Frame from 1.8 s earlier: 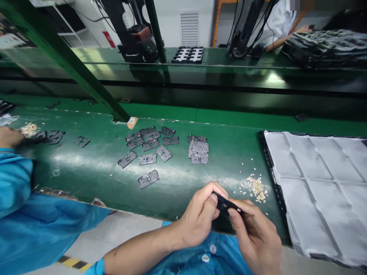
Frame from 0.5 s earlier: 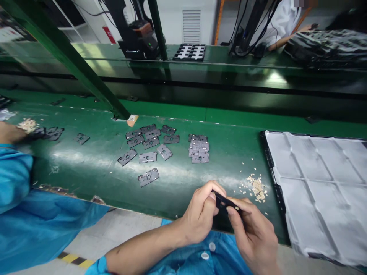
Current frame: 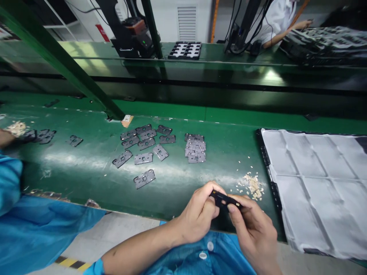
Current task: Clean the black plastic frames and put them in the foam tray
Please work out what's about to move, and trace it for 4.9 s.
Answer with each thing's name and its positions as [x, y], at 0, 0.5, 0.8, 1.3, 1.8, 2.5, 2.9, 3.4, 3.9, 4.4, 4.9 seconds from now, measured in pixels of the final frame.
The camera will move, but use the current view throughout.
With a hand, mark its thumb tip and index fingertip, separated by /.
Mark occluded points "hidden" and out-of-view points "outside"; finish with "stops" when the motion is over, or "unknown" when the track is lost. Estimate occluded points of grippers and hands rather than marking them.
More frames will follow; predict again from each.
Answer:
black plastic frame: [226, 201] [249, 197] [251, 201] [247, 203] [244, 207] [240, 205] [236, 198] [234, 198] [229, 197] [227, 199] [225, 196]
left hand: [216, 199]/[225, 203] [248, 208]/[240, 210] [250, 200]/[242, 221] [246, 204]/[239, 228] [243, 207]/[235, 231] [239, 203]/[233, 225] [233, 195]/[228, 218] [225, 189]/[232, 194] [220, 186]/[226, 196] [217, 185]/[221, 198] [215, 187]/[220, 197]
right hand: [231, 208]/[228, 199] [260, 205]/[255, 191] [263, 208]/[266, 205] [262, 210]/[259, 204] [260, 214]/[259, 208] [256, 212]/[252, 209] [270, 211]/[270, 207] [243, 203]/[237, 195] [239, 204]/[233, 191] [235, 210]/[229, 192] [234, 198]/[226, 189]

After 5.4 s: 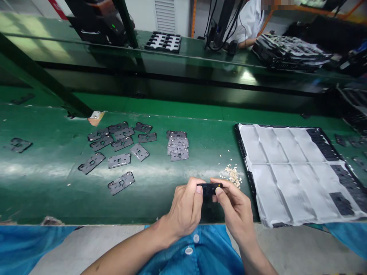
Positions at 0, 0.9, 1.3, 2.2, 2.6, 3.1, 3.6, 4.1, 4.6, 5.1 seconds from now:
black plastic frame: [209, 191] [211, 199] [207, 198] [199, 193] [179, 161] stops
black plastic frame: [143, 128] [143, 128] [143, 128] [143, 128] [143, 128] [143, 128] [145, 126] [177, 156] [205, 187] [207, 191]
left hand: [201, 187]/[209, 189] [200, 197]/[208, 202] [196, 191]/[202, 201] [189, 184]/[191, 197] [174, 160]/[177, 158] [168, 153]/[169, 153] [147, 125]/[146, 121] [177, 155]/[178, 157] [199, 181]/[204, 186] [198, 178]/[205, 190]
right hand: [218, 188]/[212, 181] [220, 191]/[211, 191] [216, 194]/[208, 189] [206, 188]/[198, 188] [203, 183]/[201, 176] [214, 181]/[208, 175] [217, 180]/[215, 176] [209, 180]/[209, 168] [210, 190]/[208, 186] [210, 195]/[207, 191]

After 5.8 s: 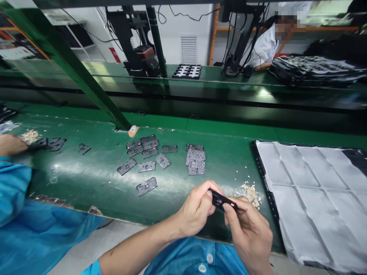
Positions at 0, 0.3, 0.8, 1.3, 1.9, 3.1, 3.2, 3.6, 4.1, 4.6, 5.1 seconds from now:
black plastic frame: [222, 202] [223, 201] [243, 196] [239, 202] [237, 207] [232, 204] [233, 205] [229, 205] [228, 204] [225, 204] [221, 207]
left hand: [213, 187]/[220, 200] [214, 191]/[221, 200] [225, 214]/[229, 212] [242, 199]/[234, 215] [238, 203]/[229, 219] [229, 197]/[223, 211] [227, 198]/[228, 213] [220, 197]/[226, 202] [218, 192]/[223, 203] [211, 190]/[211, 205] [212, 198]/[220, 205]
right hand: [225, 207]/[223, 201] [226, 207]/[225, 199] [251, 200]/[251, 193] [250, 209]/[251, 204] [250, 213]/[249, 208] [260, 210]/[261, 208] [246, 206]/[249, 199] [240, 208]/[242, 200] [237, 212]/[240, 205] [231, 209]/[235, 199] [232, 202]/[228, 196]

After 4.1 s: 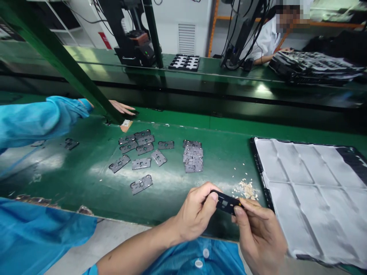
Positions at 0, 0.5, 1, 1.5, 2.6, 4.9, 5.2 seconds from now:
black plastic frame: [225, 202] [222, 201] [219, 203] [220, 207] [215, 209] [194, 173] [194, 173]
black plastic frame: hidden [169, 113] [169, 113] [169, 113] [169, 113] [188, 112] [198, 110]
left hand: [217, 192]/[221, 203] [210, 189]/[210, 204] [210, 198]/[218, 204] [211, 203]/[217, 208] [205, 199]/[208, 213] [189, 116]/[187, 111] [199, 116]/[196, 115]
right hand: [236, 211]/[239, 204] [229, 208]/[234, 198] [230, 201]/[226, 195] [231, 203]/[228, 205] [225, 203]/[223, 205] unknown

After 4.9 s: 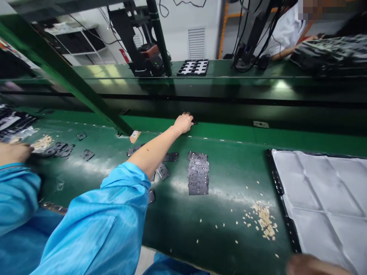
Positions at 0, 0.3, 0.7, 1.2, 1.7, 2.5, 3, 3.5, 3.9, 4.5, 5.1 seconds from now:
black plastic frame: [192, 122] [199, 123] hidden outside hidden outside outside outside outside outside [216, 270]
left hand: [194, 124]/[193, 119] [203, 126]/[201, 124] [233, 194]/[224, 210] [216, 231]/[212, 232] [218, 230]/[218, 230] [206, 219]/[212, 234] [205, 223]/[212, 237] [202, 218]/[208, 236] [203, 219]/[209, 235] [202, 218]/[206, 236] [217, 229]/[221, 234]

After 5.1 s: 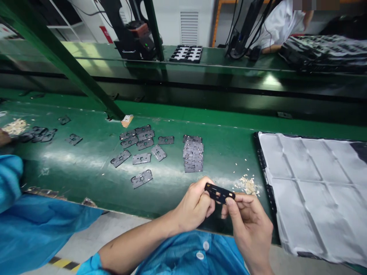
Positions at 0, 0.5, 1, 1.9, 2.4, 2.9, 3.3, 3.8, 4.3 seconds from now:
black plastic frame: [220, 193] [231, 197] [230, 200] [225, 196] [220, 197] [220, 198] [218, 199] [216, 200] [216, 202]
left hand: [213, 193]/[216, 197] [232, 194]/[227, 204] [228, 198]/[226, 209] [220, 191]/[219, 203] [211, 188]/[219, 192] [212, 193]/[217, 200] [209, 190]/[217, 199] [205, 187]/[210, 201] [207, 192]/[210, 205]
right hand: [228, 199]/[230, 201] [244, 205]/[243, 199] [244, 207]/[241, 201] [247, 207]/[245, 205] [229, 203]/[227, 198] [227, 203]/[227, 196] [226, 204]/[226, 197] [222, 212]/[222, 201] [226, 201]/[223, 198]

